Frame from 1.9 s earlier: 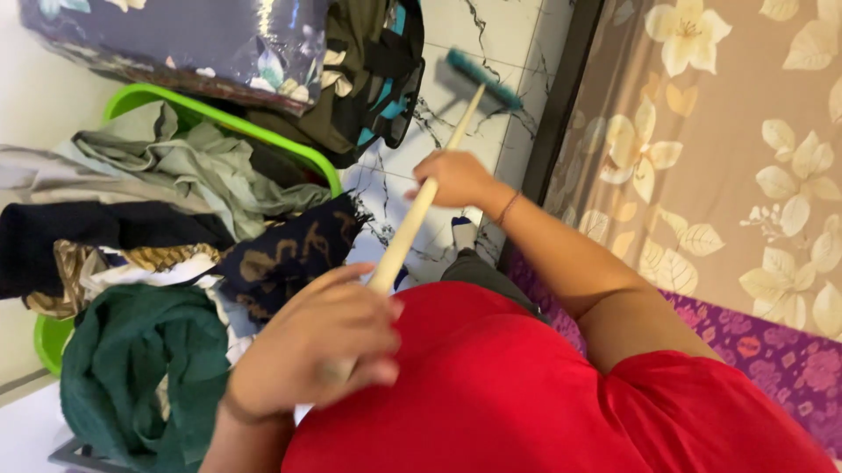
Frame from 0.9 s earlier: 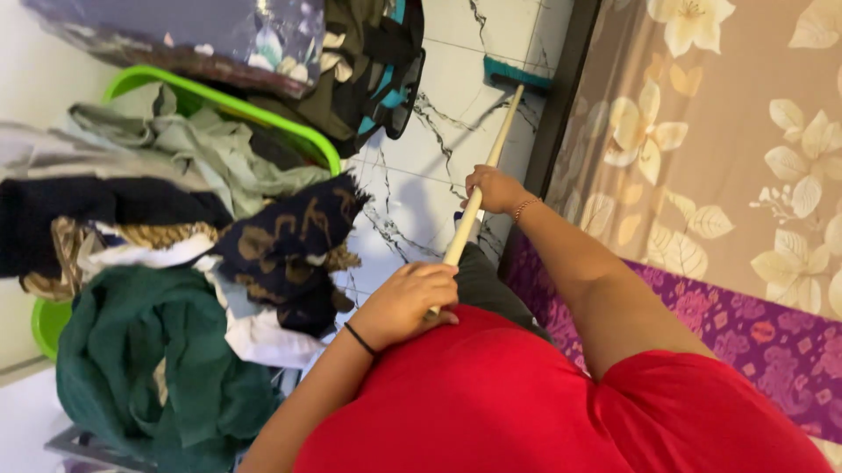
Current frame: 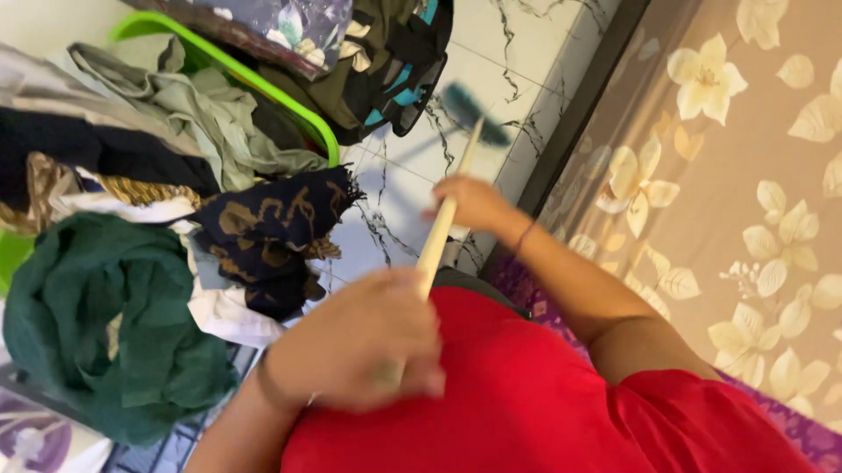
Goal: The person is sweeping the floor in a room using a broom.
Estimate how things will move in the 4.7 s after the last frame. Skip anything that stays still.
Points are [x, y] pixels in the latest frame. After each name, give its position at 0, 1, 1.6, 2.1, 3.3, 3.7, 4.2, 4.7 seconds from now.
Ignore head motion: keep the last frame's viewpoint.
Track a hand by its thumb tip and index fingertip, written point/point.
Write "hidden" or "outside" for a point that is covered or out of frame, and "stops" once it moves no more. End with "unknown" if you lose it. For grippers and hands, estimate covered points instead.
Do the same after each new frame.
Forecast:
broom with cream handle and teal head: [447, 208] [276, 460] [328, 287] [295, 357] [403, 346] [353, 379] outside [319, 417]
left hand: [438, 389]/[418, 371] outside [316, 450]/[304, 439] outside outside outside outside outside
right hand: [425, 218]/[447, 211] [299, 419]/[320, 400] [346, 272]/[356, 261] [317, 341]/[329, 324] [412, 319]/[421, 310] [362, 349]/[375, 340] outside [333, 369]/[353, 359]

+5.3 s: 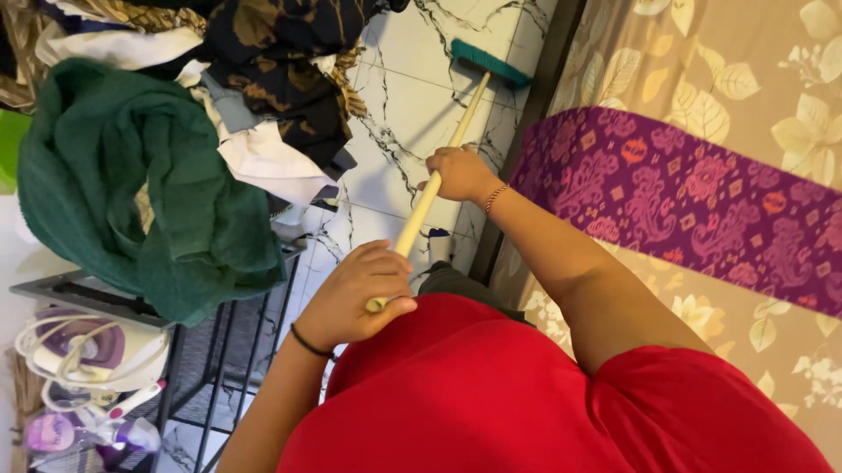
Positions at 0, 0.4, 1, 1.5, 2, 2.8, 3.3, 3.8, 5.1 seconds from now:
broom with cream handle and teal head: [434, 183] [354, 321] [291, 448] [403, 248] [347, 332] outside [314, 344] outside outside
left hand: [415, 310]/[400, 303] outside outside [410, 390]/[399, 380] outside outside outside outside outside
right hand: [421, 190]/[437, 178] [347, 308]/[372, 294] [306, 402]/[336, 383] [401, 244]/[408, 229] [356, 306]/[371, 291] [288, 460]/[304, 440] [340, 305]/[343, 295] [303, 430]/[316, 415] outside

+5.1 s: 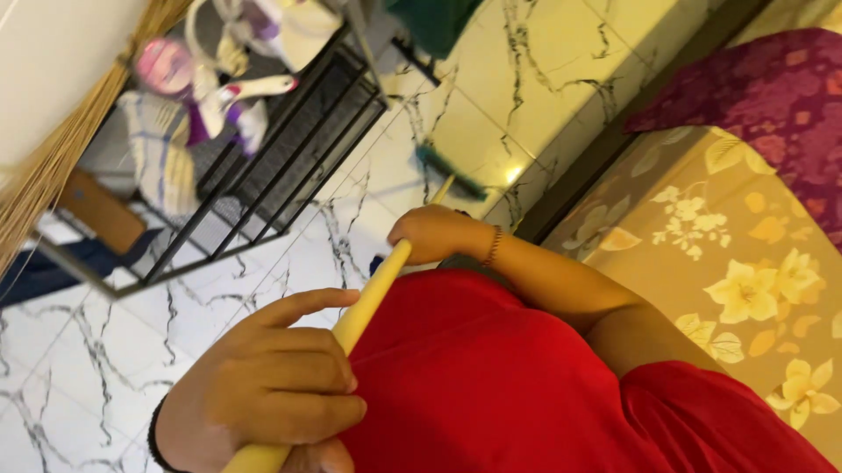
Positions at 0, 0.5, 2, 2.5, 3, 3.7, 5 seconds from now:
broom with cream handle and teal head: [401, 251] [539, 154] [548, 170] [437, 221] [331, 278] [531, 187] [479, 403]
left hand: [364, 472]/[354, 414] [530, 256]/[520, 243] [529, 268]/[513, 251] [361, 343]/[355, 313] outside/[172, 424] [497, 309]/[487, 281] outside
right hand: [403, 266]/[405, 254] [503, 165]/[519, 163] [506, 174]/[522, 172] [403, 217]/[426, 219] [331, 267]/[344, 264] [496, 180]/[507, 180] [450, 335]/[460, 345]

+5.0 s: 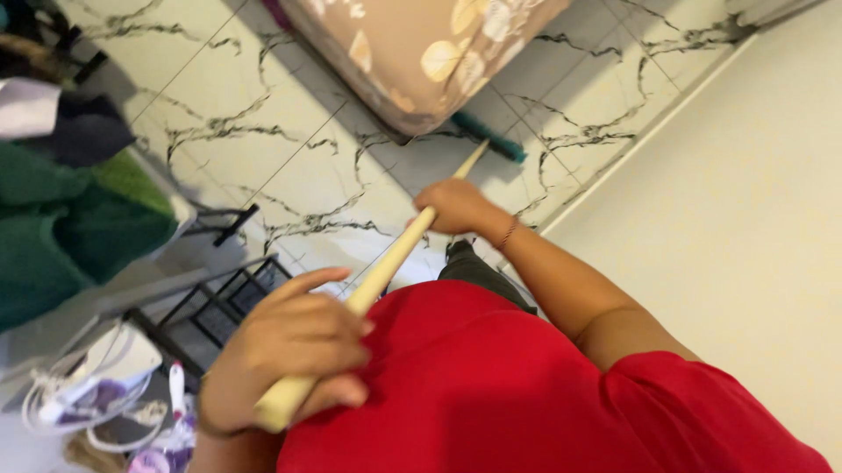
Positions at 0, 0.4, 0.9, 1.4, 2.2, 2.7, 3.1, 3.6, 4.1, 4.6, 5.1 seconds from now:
broom with cream handle and teal head: [426, 217] [553, 123] [581, 142] [620, 15] outside outside outside outside outside outside outside
left hand: [371, 405]/[358, 368] [565, 209]/[549, 190] [755, 181]/[726, 126] [602, 77]/[593, 65] outside outside outside outside outside outside outside
right hand: [410, 228]/[428, 217] [506, 148]/[523, 144] [511, 198]/[509, 190] [576, 38]/[592, 35] outside outside outside outside outside outside outside

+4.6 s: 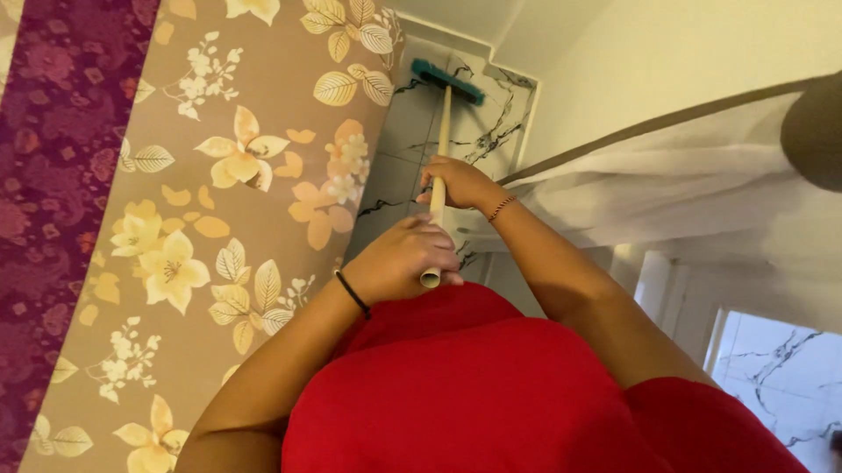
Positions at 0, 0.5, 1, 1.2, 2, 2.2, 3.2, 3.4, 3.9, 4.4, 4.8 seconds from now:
broom with cream handle and teal head: [438, 187] [445, 222] [480, 49] outside outside outside outside outside outside outside outside
left hand: [460, 287]/[444, 275] [532, 253]/[513, 221] [534, 26]/[498, 17] outside outside outside outside outside outside outside outside
right hand: [419, 201]/[430, 188] [420, 225]/[393, 209] [468, 80]/[457, 85] [446, 5]/outside outside outside outside outside outside outside outside

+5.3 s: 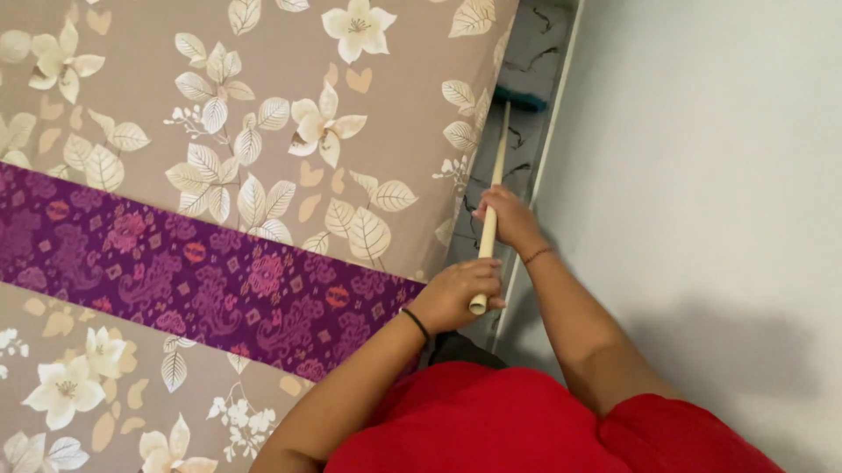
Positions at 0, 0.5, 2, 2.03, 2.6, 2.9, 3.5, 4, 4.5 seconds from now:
broom with cream handle and teal head: [491, 215] [514, 171] [507, 197] [503, 205] [416, 449] outside [428, 382] outside outside
left hand: [502, 308]/[488, 299] [568, 243]/[536, 229] [512, 292]/[502, 274] [507, 301]/[499, 283] outside outside outside outside outside
right hand: [474, 211]/[484, 207] [478, 199]/[505, 196] [484, 209]/[497, 198] [481, 216]/[494, 205] [397, 417]/[424, 401] outside [421, 365]/[431, 357] outside outside

